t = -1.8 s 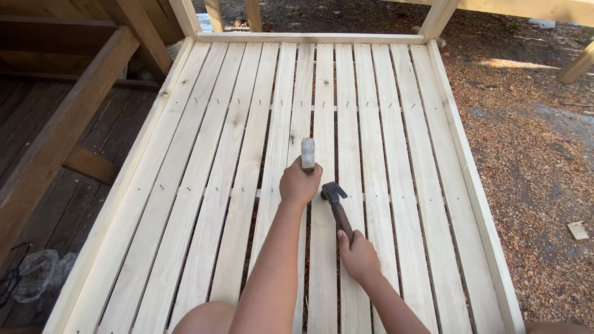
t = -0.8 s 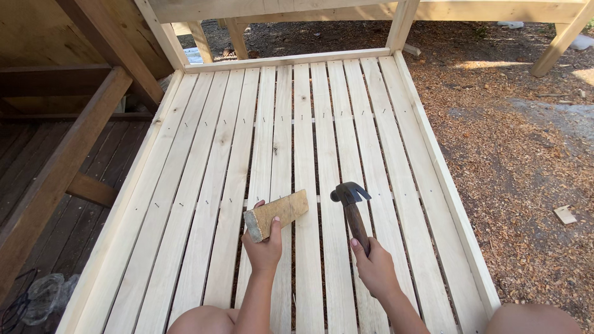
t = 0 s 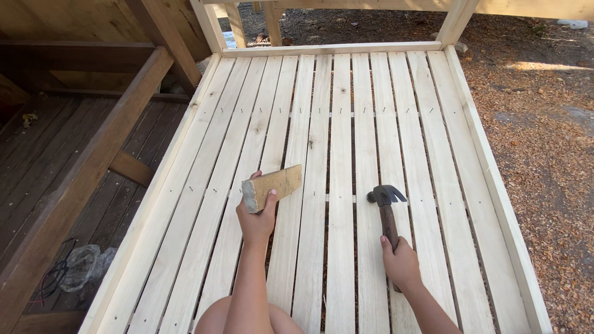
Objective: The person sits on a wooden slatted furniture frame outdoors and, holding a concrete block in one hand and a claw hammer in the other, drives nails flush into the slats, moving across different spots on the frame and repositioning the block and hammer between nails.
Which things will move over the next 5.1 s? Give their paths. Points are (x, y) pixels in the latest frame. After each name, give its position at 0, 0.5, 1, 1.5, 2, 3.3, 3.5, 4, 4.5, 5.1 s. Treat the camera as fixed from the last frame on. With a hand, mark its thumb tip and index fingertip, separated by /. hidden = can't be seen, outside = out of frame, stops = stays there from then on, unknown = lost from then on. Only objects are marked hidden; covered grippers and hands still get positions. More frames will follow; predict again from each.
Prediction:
claw hammer with wooden handle: (388, 223) (388, 219) (358, 195) (378, 192) (393, 192) (417, 220) (413, 235) (462, 212) (440, 233) (426, 234)
wedge-shaped block with grey end: (272, 186) (292, 178) (308, 174) (326, 177) (325, 184) (322, 188) (319, 189) (316, 192) (319, 189) (312, 188)
left hand: (272, 190)/(262, 174) (302, 182)/(294, 185) (322, 181)/(312, 183) (340, 188)/(331, 186) (337, 194)/(326, 194) (336, 200)/(325, 199) (333, 200)/(322, 200) (330, 203)/(319, 207) (332, 201)/(324, 202) (325, 200)/(316, 203)
right hand: (383, 236)/(391, 252) (384, 234)/(390, 250) (367, 224)/(386, 234) (393, 223)/(412, 230) (405, 230)/(423, 235) (416, 239)/(415, 254) (412, 254)/(414, 270) (448, 247)/(443, 243) (430, 267)/(424, 267) (420, 267)/(418, 273)

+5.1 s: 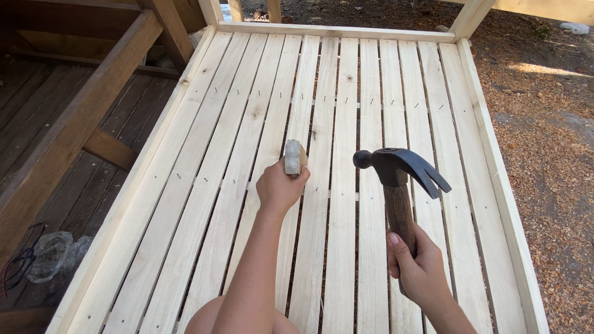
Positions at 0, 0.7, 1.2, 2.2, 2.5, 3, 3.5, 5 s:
claw hammer with wooden handle: (398, 204) (390, 216) (371, 204) (365, 188) (348, 205) (343, 205) (354, 212) (362, 205)
wedge-shaped block with grey end: (294, 159) (309, 161) (310, 167) (315, 169) (318, 174) (329, 210) (326, 229) (254, 189)
left hand: (306, 171)/(297, 174) (316, 175)/(306, 166) (320, 181)/(303, 163) (304, 170)/(304, 157) (295, 170)/(300, 154) (312, 187)/(302, 169) (332, 221)/(319, 224) (243, 170)/(252, 174)
right hand: (390, 233)/(387, 240) (383, 242)/(384, 254) (368, 228)/(372, 243) (361, 215)/(363, 229) (346, 219)/(354, 231) (345, 240)/(351, 232) (350, 227)/(355, 240) (359, 220)/(371, 232)

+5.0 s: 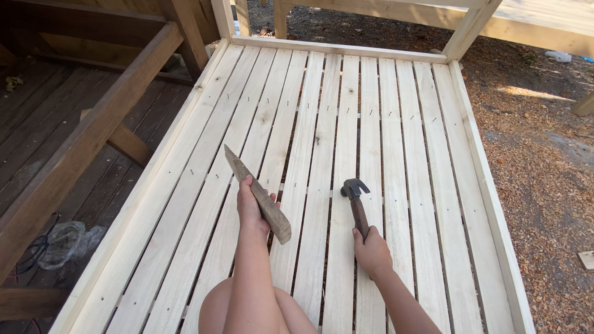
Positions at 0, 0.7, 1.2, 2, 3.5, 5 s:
claw hammer with wooden handle: (358, 213) (364, 209) (345, 210) (360, 218) (378, 223) (375, 158)
wedge-shaped block with grey end: (258, 195) (254, 194) (246, 209) (245, 217) (308, 205) (324, 140)
left hand: (249, 176)/(256, 181) (234, 176)/(257, 183) (229, 189)/(242, 195) (253, 205)/(245, 209) (307, 227)/(293, 208) (325, 160)/(316, 165)
right hand: (355, 227)/(366, 240) (361, 225)/(371, 234) (342, 227)/(350, 237) (355, 231)/(361, 242) (368, 239)/(374, 247) (374, 186)/(386, 194)

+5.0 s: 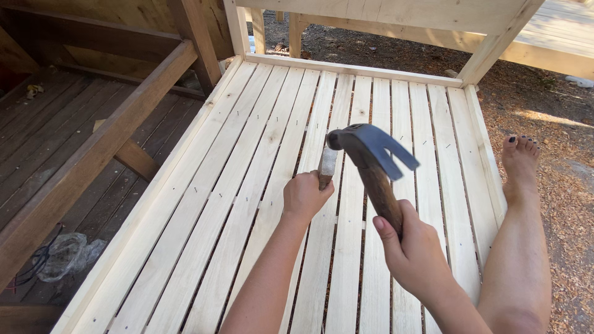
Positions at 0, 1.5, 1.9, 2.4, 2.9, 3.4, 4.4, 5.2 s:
claw hammer with wooden handle: (379, 187) (381, 235) (370, 256) (395, 191) (368, 200) (332, 210) (328, 214) (324, 223)
left hand: (330, 182)/(320, 186) (285, 259)/(289, 234) (314, 268)/(306, 241) (312, 267)/(305, 238) (305, 268)/(303, 237) (306, 268)/(304, 237) (307, 267)/(300, 234) (306, 263)/(300, 232)
right hand: (376, 217)/(389, 225) (377, 257)/(372, 263) (362, 276)/(365, 292) (375, 223)/(395, 235) (363, 232)/(371, 244) (331, 230)/(339, 242) (333, 236)/(343, 248) (322, 241)/(335, 252)

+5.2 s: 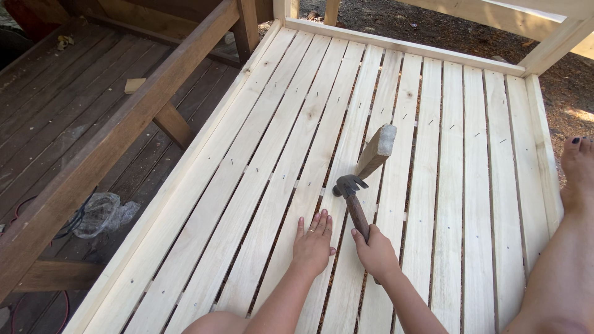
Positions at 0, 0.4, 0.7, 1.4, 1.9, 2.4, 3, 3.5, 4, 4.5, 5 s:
claw hammer with wooden handle: (356, 212) (361, 223) (364, 230) (364, 224) (374, 230) (381, 237) (383, 238) (384, 237) (384, 236) (384, 197) (354, 197)
wedge-shaped block with grey end: (375, 152) (375, 152) (382, 146) (292, 168) (274, 170) (289, 163) (267, 159) (266, 161) (265, 162) (285, 163) (279, 163)
left hand: (333, 249)/(328, 217) (329, 215)/(325, 205) (389, 154)/(359, 137) (294, 168)/(283, 149) (282, 179)/(275, 165) (306, 185)/(301, 164) (283, 181)/(276, 165) (285, 179)/(277, 162) (287, 177)/(281, 162) (306, 175)/(300, 168) (306, 172)/(298, 171)
right hand: (354, 230)/(364, 242) (357, 233)/(357, 244) (356, 236)/(357, 247) (359, 234)/(359, 245) (368, 241)/(370, 256) (374, 250)/(378, 264) (376, 250)/(378, 265) (377, 250)/(381, 264) (374, 248)/(380, 262) (383, 229)/(385, 232) (355, 220)/(367, 224)

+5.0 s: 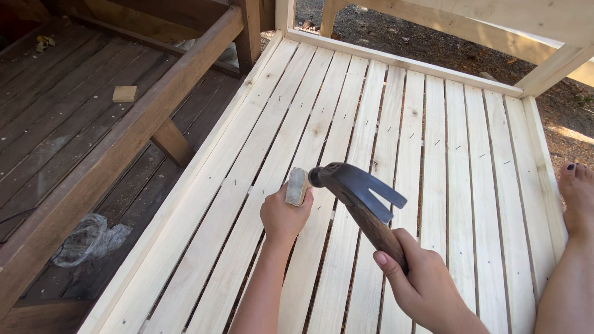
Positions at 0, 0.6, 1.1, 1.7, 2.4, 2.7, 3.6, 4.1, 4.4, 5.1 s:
claw hammer with wooden handle: (368, 221) (356, 215) (344, 233) (358, 225) (355, 218) (341, 233) (368, 250) (375, 246) (398, 188) (372, 170)
wedge-shaped block with grey end: (297, 188) (310, 190) (305, 188) (303, 187) (303, 187) (303, 188) (235, 182) (270, 183) (286, 181) (278, 175)
left hand: (311, 190)/(303, 188) (320, 190)/(311, 171) (314, 190)/(305, 182) (314, 190)/(304, 181) (314, 192)/(305, 183) (314, 191)/(305, 184) (240, 178)/(235, 179) (282, 185)/(272, 192) (296, 183)/(280, 166) (291, 178)/(278, 170)
right hand: (371, 247)/(381, 249) (366, 241)/(378, 248) (341, 250)/(345, 266) (360, 248)/(365, 261) (353, 240)/(363, 251) (344, 255)/(355, 270) (365, 267)/(373, 280) (373, 265)/(377, 282) (398, 217)/(397, 222) (377, 197)/(393, 208)

